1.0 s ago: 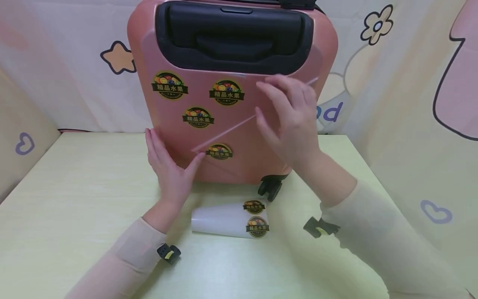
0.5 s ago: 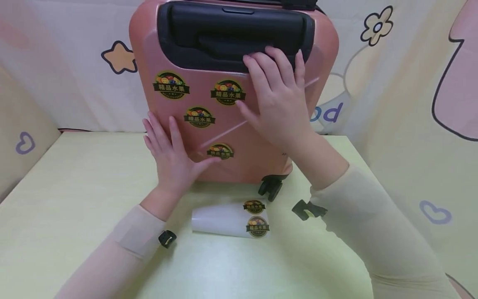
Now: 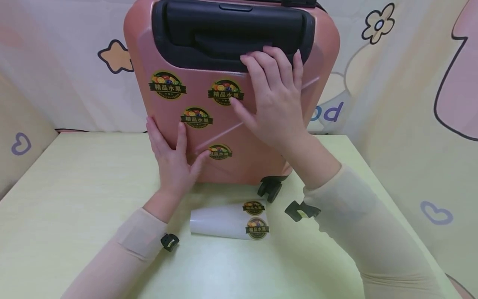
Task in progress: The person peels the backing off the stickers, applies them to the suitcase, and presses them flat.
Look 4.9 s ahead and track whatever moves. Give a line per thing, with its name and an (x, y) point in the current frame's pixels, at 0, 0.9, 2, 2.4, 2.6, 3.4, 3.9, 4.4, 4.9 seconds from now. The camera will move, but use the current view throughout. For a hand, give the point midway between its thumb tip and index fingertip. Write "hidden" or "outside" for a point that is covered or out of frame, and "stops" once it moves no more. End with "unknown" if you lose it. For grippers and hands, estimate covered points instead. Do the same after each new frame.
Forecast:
left hand: (200, 138) (213, 138) (222, 145) (220, 144) (221, 144) (223, 147) (222, 145) (223, 144) (217, 133)

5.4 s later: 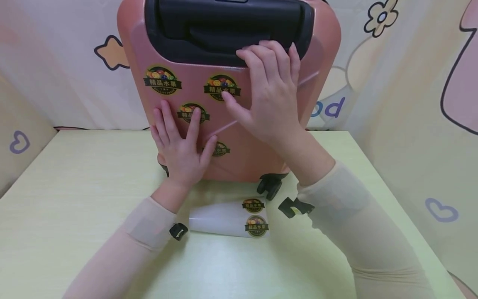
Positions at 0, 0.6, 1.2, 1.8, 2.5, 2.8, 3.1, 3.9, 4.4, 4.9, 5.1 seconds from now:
left hand: (213, 124) (214, 125) (221, 134) (214, 127) (216, 133) (213, 130) (211, 129) (208, 132) (210, 139) (203, 147) (206, 158)

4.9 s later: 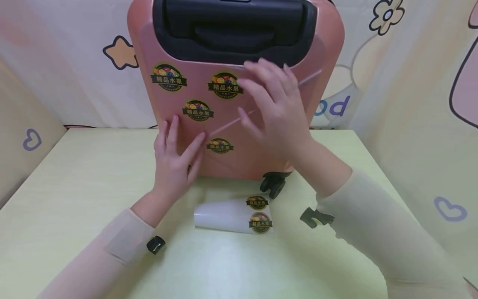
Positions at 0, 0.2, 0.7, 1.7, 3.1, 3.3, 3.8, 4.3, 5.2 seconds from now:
white glossy sticker backing sheet: (233, 215) (233, 215) (233, 215) (228, 211) (220, 208) (218, 205) (217, 195) (214, 191) (218, 200)
round black and gold fruit sticker: (260, 223) (260, 223) (260, 223) (255, 222) (249, 213) (248, 213) (247, 209) (242, 206) (247, 210)
left hand: (208, 144) (211, 155) (217, 181) (244, 224) (246, 212) (246, 209) (247, 205) (244, 205) (242, 210)
right hand: (242, 101) (245, 146) (261, 204) (259, 220) (248, 214) (248, 213) (247, 210) (246, 208) (248, 205)

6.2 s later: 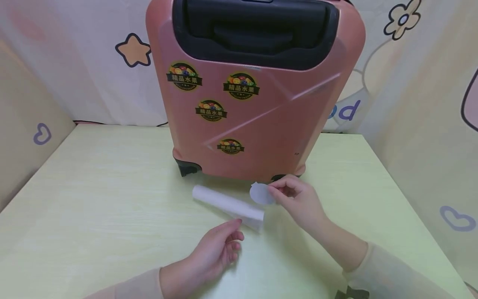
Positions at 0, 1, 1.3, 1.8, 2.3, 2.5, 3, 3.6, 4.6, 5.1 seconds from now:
round black and gold fruit sticker: (262, 194) (258, 189) (258, 178) (261, 175) (273, 163) (276, 161) (280, 143) (281, 132) stops
left hand: (245, 218) (250, 188) (248, 180) (250, 175) (247, 122) (256, 87) (268, 90) unknown
right hand: (270, 188) (259, 200) (267, 182) (276, 180) (286, 172) (289, 169) (294, 152) (294, 141) stops

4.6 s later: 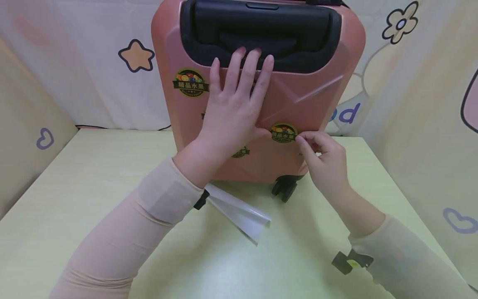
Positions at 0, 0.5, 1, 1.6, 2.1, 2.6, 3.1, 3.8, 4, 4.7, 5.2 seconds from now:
right hand: (296, 141) (296, 140) (296, 141) (304, 141) (268, 163) (261, 160) (277, 157) (266, 155) (276, 153) (266, 149) (277, 152)

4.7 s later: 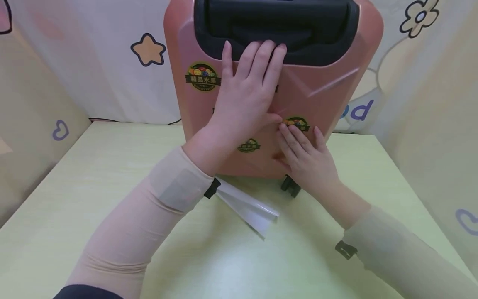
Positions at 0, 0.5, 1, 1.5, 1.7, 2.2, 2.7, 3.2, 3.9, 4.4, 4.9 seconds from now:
right hand: (276, 145) (287, 148) (279, 146) (279, 150) (272, 145) (288, 138) (283, 140) (275, 144) (293, 144) (288, 147) (273, 139)

